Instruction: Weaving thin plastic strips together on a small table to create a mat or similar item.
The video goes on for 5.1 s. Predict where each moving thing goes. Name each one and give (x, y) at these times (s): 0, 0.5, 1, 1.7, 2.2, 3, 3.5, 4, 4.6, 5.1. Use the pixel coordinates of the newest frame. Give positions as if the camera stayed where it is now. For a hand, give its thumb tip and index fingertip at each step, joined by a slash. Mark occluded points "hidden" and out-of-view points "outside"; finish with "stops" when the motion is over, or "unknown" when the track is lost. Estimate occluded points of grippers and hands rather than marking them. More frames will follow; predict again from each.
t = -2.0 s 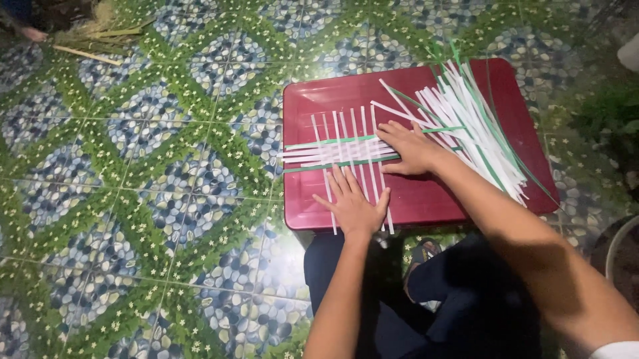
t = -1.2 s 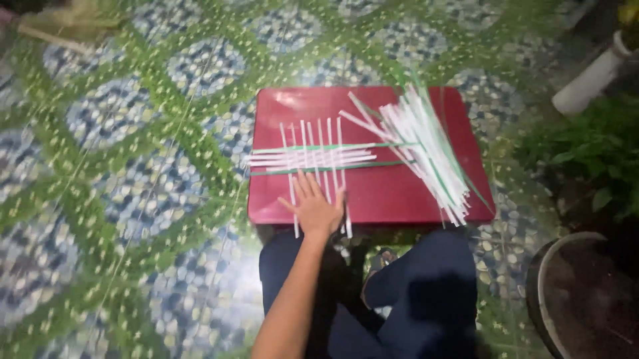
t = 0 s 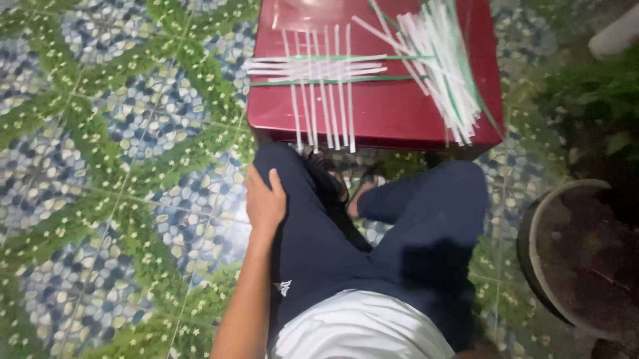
thin white plastic strip: hidden hidden hidden hidden (445, 82) (480, 86) (401, 108) (412, 115) (403, 123) (409, 121)
left hand: (270, 173)/(249, 169) (263, 172)/(245, 169) (265, 168)/(246, 164) (281, 168)/(259, 162) (293, 176)/(262, 169) (283, 143)/(262, 120) (343, 69)/(349, 37) (350, 83)/(355, 64) (349, 85)/(355, 69) (349, 83)/(354, 61)
right hand: (528, 265)/(539, 276) (427, 221)/(436, 230) (420, 170)/(424, 155) (442, 122)/(441, 120) (448, 116)/(448, 120) (504, 138)/(502, 133) (417, 155)/(415, 147) (432, 157)/(424, 148) (428, 160)/(422, 153) (438, 157)/(432, 151)

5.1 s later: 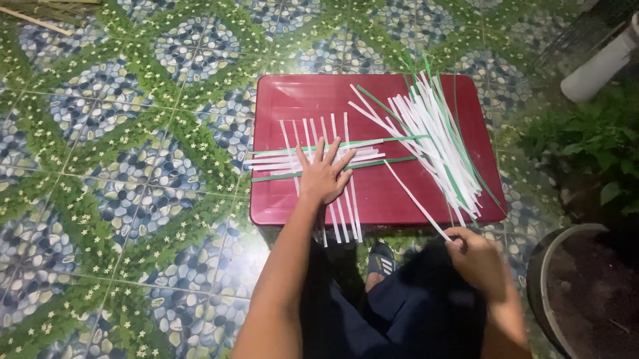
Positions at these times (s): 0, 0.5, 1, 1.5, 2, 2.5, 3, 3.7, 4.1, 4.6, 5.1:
thin white plastic strip: (418, 204) (510, 254) (426, 207) (417, 201) (456, 204) (452, 188) (439, 195) (471, 198) (463, 215) (420, 219) (413, 222)
left hand: (354, 171)/(356, 147) (353, 171)/(356, 148) (346, 165)/(354, 148) (345, 194)/(347, 168) (362, 184)/(359, 164) (361, 184)/(360, 164) (361, 185)/(361, 164) (358, 183)/(365, 168) (358, 183)/(364, 167) (357, 185)/(357, 162) (358, 184)/(358, 162)
right hand: (454, 245)/(447, 236) (517, 262)/(484, 233) (413, 201)/(410, 192) (392, 187)/(385, 182) (416, 178)/(413, 176) (412, 166)/(407, 161) (401, 176)/(403, 170) (426, 174)/(424, 175) (424, 186)/(424, 188) (399, 185)/(397, 187) (402, 187)/(398, 188)

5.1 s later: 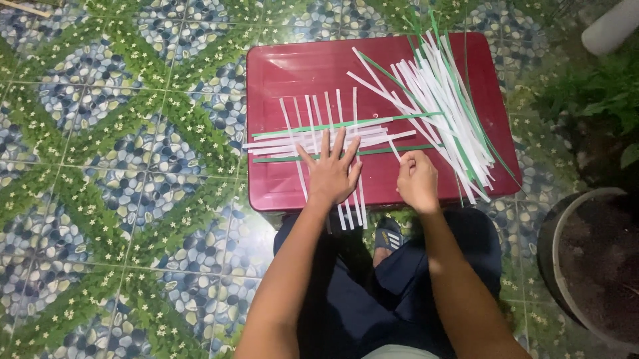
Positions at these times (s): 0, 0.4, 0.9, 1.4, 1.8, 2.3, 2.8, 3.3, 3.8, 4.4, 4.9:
thin white plastic strip: (421, 199) (408, 199) (390, 200) (395, 202) (400, 202) (394, 201) (396, 200) (398, 201) (411, 203) stops
left hand: (361, 163)/(361, 139) (362, 162)/(361, 139) (361, 163)/(360, 139) (361, 162)/(361, 140) (361, 163)/(361, 140) (361, 163)/(358, 138) (361, 164)/(348, 134) stops
right hand: (409, 163)/(405, 164) (396, 163)/(392, 162) (378, 162)/(375, 163) (384, 163)/(381, 161) (392, 162)/(389, 159) (387, 161)/(384, 155) (389, 160)/(384, 155) (392, 159)/(385, 155) (394, 153)/(391, 151) stops

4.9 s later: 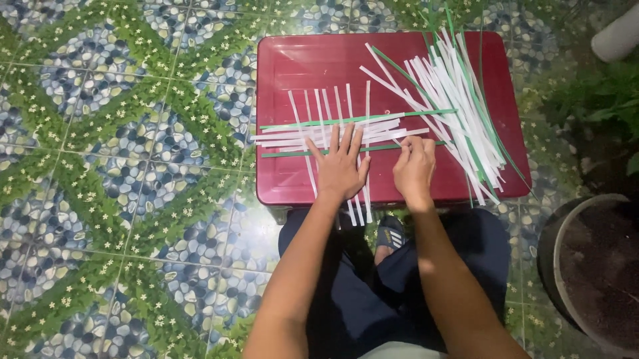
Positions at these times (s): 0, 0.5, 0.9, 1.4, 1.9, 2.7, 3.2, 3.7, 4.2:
thin white plastic strip: (423, 199) (425, 200) (425, 199) (417, 200) (410, 199) (408, 198) (400, 194) (401, 192) (415, 188)
right hand: (406, 150)/(405, 148) (405, 149)/(403, 147) (405, 149)/(404, 146) (408, 152)/(404, 151) (401, 148)/(398, 144) (400, 150)/(394, 145) (399, 139)/(402, 138) (398, 126)/(395, 121) (397, 127)/(397, 118)

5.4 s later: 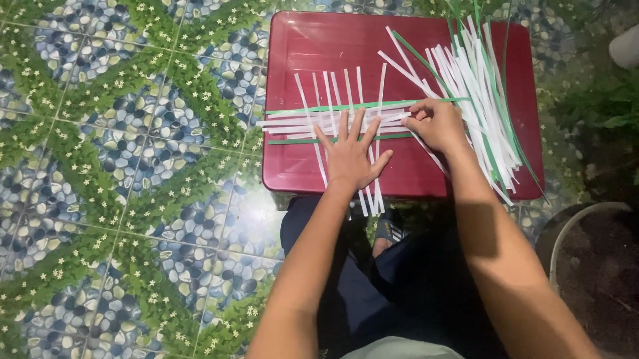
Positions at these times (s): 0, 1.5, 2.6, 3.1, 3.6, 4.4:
thin white plastic strip: (446, 174) (408, 182) (403, 181) (422, 175) (441, 164) (444, 166)
right hand: (408, 124)/(411, 113) (402, 114)/(409, 108) (408, 111)/(403, 112) (403, 111)/(403, 101) (393, 119)/(396, 111) (399, 118)/(403, 112)

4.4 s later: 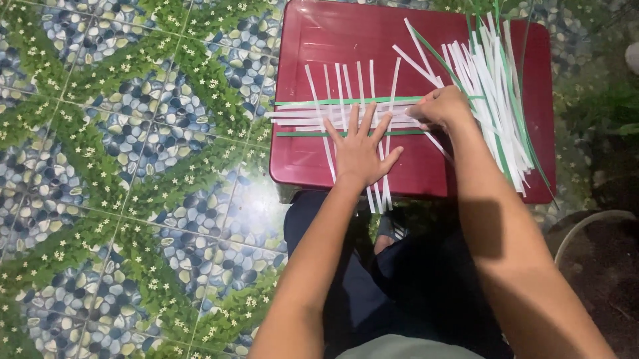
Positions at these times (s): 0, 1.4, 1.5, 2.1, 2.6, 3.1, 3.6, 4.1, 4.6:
thin white plastic strip: (456, 167) (459, 165) (459, 166) (459, 165) (460, 165) (460, 167) (461, 165) (452, 168) (440, 170)
right hand: (413, 115)/(417, 109) (411, 115)/(413, 108) (411, 116)/(413, 107) (413, 116)/(413, 109) (417, 114)/(418, 107) (417, 115)/(419, 105) (416, 112)/(424, 106) (437, 164)/(448, 157) (431, 154)/(434, 148)

